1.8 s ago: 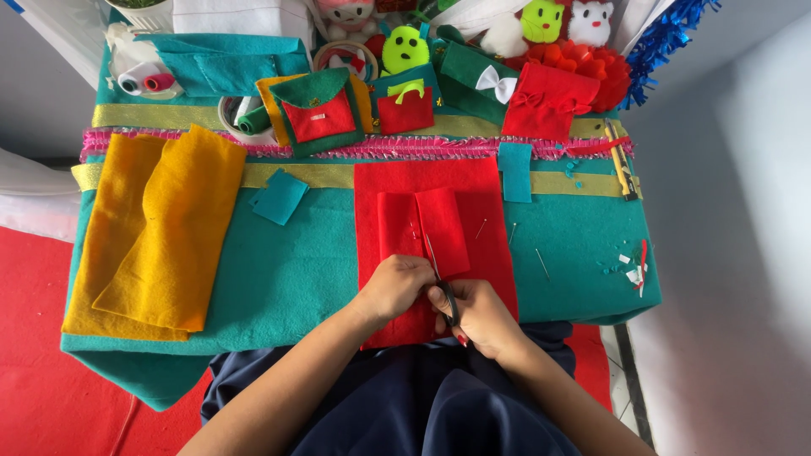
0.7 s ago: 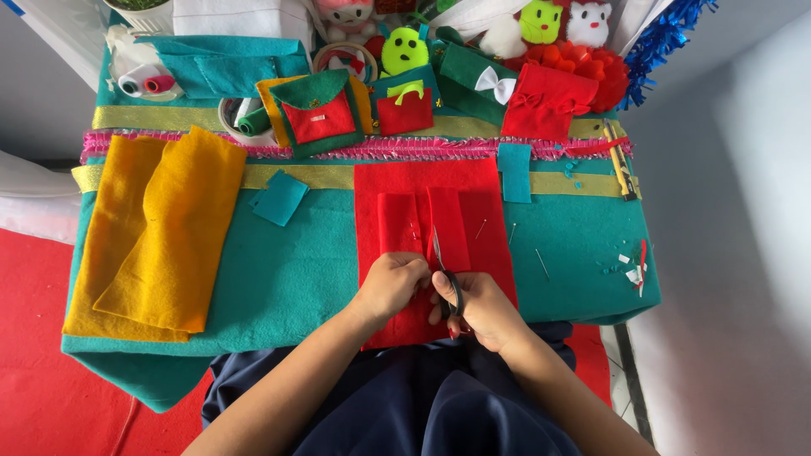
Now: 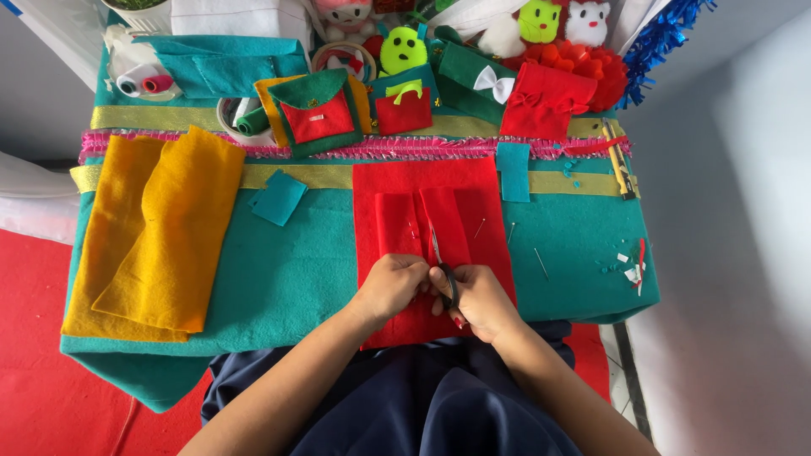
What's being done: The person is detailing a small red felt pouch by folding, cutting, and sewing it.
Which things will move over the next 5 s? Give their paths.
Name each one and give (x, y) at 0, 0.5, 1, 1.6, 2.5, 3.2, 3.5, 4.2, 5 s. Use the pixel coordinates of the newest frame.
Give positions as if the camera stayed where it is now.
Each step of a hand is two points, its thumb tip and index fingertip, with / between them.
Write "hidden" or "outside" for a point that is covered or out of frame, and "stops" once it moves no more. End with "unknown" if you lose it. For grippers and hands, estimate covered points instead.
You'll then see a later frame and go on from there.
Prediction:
black-handled scissors: (447, 277) (446, 276) (446, 276) (480, 335) (449, 264) (450, 273) (448, 263) (443, 245) (443, 246)
right hand: (422, 262)/(436, 294) (425, 260)/(436, 293) (422, 265)/(437, 293) (455, 356)/(485, 353) (432, 253)/(444, 296) (432, 266)/(445, 304) (430, 253)/(440, 296) (435, 238)/(443, 279) (430, 236)/(439, 279)

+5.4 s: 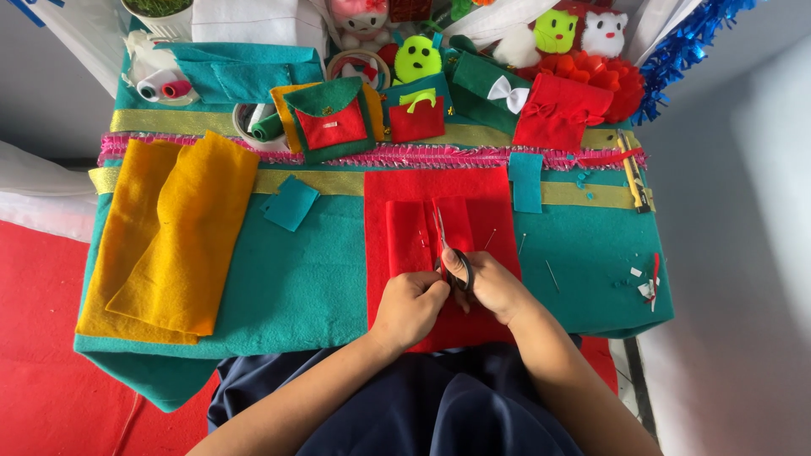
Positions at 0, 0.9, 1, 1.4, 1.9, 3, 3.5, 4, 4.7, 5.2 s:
black-handled scissors: (451, 256) (447, 259) (447, 259) (451, 257) (449, 252) (457, 248) (589, 248) (595, 228) (608, 229) (608, 229)
thin red felt strip: hidden hidden hidden hidden hidden (441, 253) (415, 259) (439, 284) (604, 171) (604, 171)
left hand: (438, 289)/(441, 307) (439, 292)/(441, 308) (439, 291)/(441, 308) (436, 290)/(439, 309) (435, 287)/(437, 305) (432, 291)/(436, 309) (411, 286)/(413, 307) (435, 316)/(428, 335) (406, 257)/(394, 236) (408, 253)/(396, 204)
right hand: (441, 245)/(450, 286) (434, 257)/(451, 286) (433, 258)/(451, 286) (432, 248)/(453, 287) (427, 243)/(451, 279) (430, 252)/(455, 275) (570, 267)/(606, 246) (590, 239)/(594, 228) (631, 219)/(657, 192) (454, 223)/(464, 223)

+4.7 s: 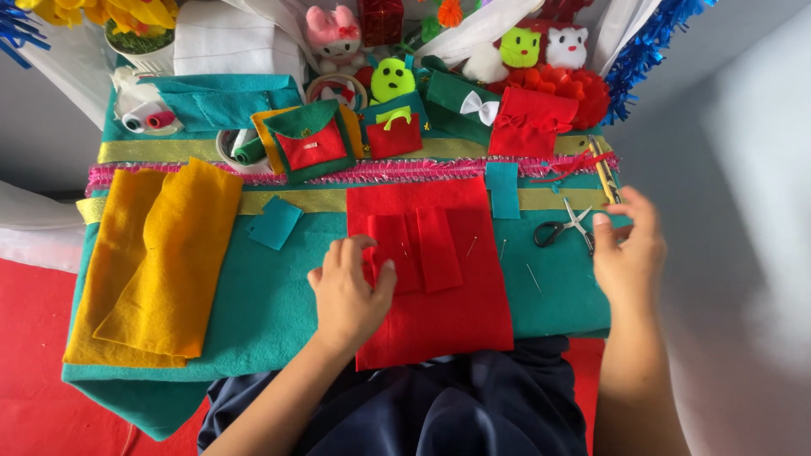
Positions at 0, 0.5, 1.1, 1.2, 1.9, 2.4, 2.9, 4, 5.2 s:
small folded red felt pouch: (414, 251) (415, 248) (433, 245) (439, 245) (458, 270) (464, 268) (451, 258) (456, 278) (441, 272)
left hand: (387, 267)/(374, 247) (389, 263)/(374, 215) (412, 266)/(410, 217) (418, 267)/(424, 216) (446, 284)/(460, 217) (509, 350)/(468, 217) (441, 261)/(438, 213) (445, 289)/(436, 257) (408, 286)/(400, 255)
right hand: (601, 218)/(624, 191) (433, 231)/(444, 231) (456, 217)/(460, 210) (466, 218)/(467, 220) (477, 239)/(483, 241) (479, 231)/(483, 238) (484, 254)/(513, 214) (512, 250)/(514, 260) (471, 258)/(478, 257)

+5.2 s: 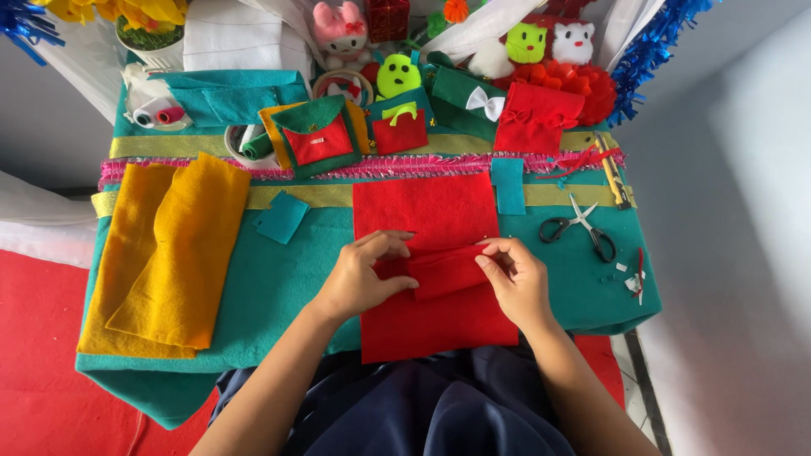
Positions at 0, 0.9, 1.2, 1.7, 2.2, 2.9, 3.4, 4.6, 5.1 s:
small folded red felt pouch: (447, 270) (425, 273) (448, 266) (448, 261) (444, 267) (446, 267) (444, 261) (431, 265) (431, 263)
left hand: (415, 284)/(407, 253) (421, 282)/(415, 248) (406, 264)/(399, 236) (407, 258)/(387, 223) (418, 271)/(413, 248) (422, 277)/(415, 265) (414, 257)/(408, 253) (403, 266)/(395, 262) (401, 265)/(393, 261)
right hand: (477, 256)/(485, 255) (427, 269)/(432, 271) (491, 244)/(482, 242) (474, 260)/(484, 231) (481, 253)/(489, 248) (481, 252)/(489, 249) (478, 258)/(495, 244) (467, 253)/(471, 255) (465, 254)/(470, 254)

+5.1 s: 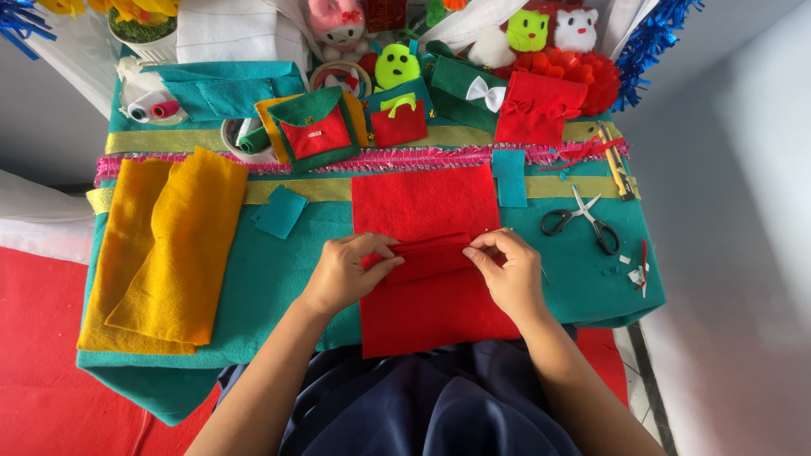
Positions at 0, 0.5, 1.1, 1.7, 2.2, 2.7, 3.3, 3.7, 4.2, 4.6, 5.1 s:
small folded red felt pouch: (431, 257) (428, 257) (434, 249) (426, 250) (428, 251) (435, 261) (448, 267) (434, 277) (434, 271) (434, 265) (435, 262)
left hand: (400, 260)/(392, 256) (397, 256)/(390, 217) (388, 241)/(367, 205) (439, 260)/(435, 249) (407, 221)/(430, 240) (466, 260)/(456, 272) (468, 271)/(463, 262) (430, 248)/(420, 235) (434, 238)/(412, 212) (433, 230)/(405, 207) (414, 225)/(410, 221)
right hand: (465, 247)/(471, 247) (453, 247)/(456, 238) (474, 246)/(479, 237) (457, 286)/(453, 246) (441, 301)/(433, 261) (454, 260)/(465, 255) (482, 243)/(488, 249) (584, 205)/(608, 214) (572, 233)/(607, 237) (579, 241)/(610, 242) (584, 238)/(604, 238)

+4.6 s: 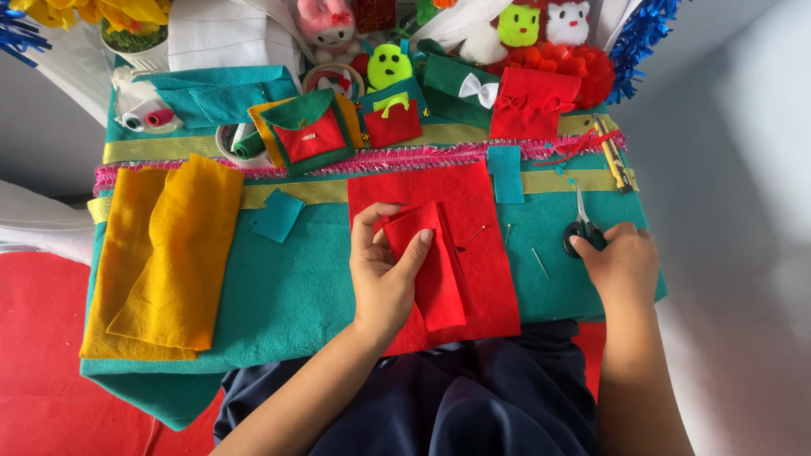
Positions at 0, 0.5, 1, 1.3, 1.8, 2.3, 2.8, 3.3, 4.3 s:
black-handled scissors: (583, 225) (583, 223) (512, 269) (488, 289) (488, 289) (486, 281) (489, 266) (570, 213) (569, 208)
small folded red felt pouch: (433, 266) (433, 263) (439, 261) (439, 261) (440, 263) (447, 270) (449, 264) (428, 244) (432, 243)
left hand: (431, 231)/(402, 208) (412, 226)/(408, 222) (427, 237)/(398, 212) (434, 244)/(405, 214) (434, 244)/(403, 211) (448, 256)/(414, 214) (453, 242)/(420, 199) (407, 207)/(407, 205) (435, 239)/(419, 227)
right hand: (580, 236)/(611, 237) (585, 233)/(606, 232) (492, 295)/(514, 276) (480, 316)/(502, 303) (475, 322)/(499, 303) (470, 317)/(494, 296) (472, 298)/(498, 282) (568, 228)/(590, 217) (497, 224)/(494, 226)

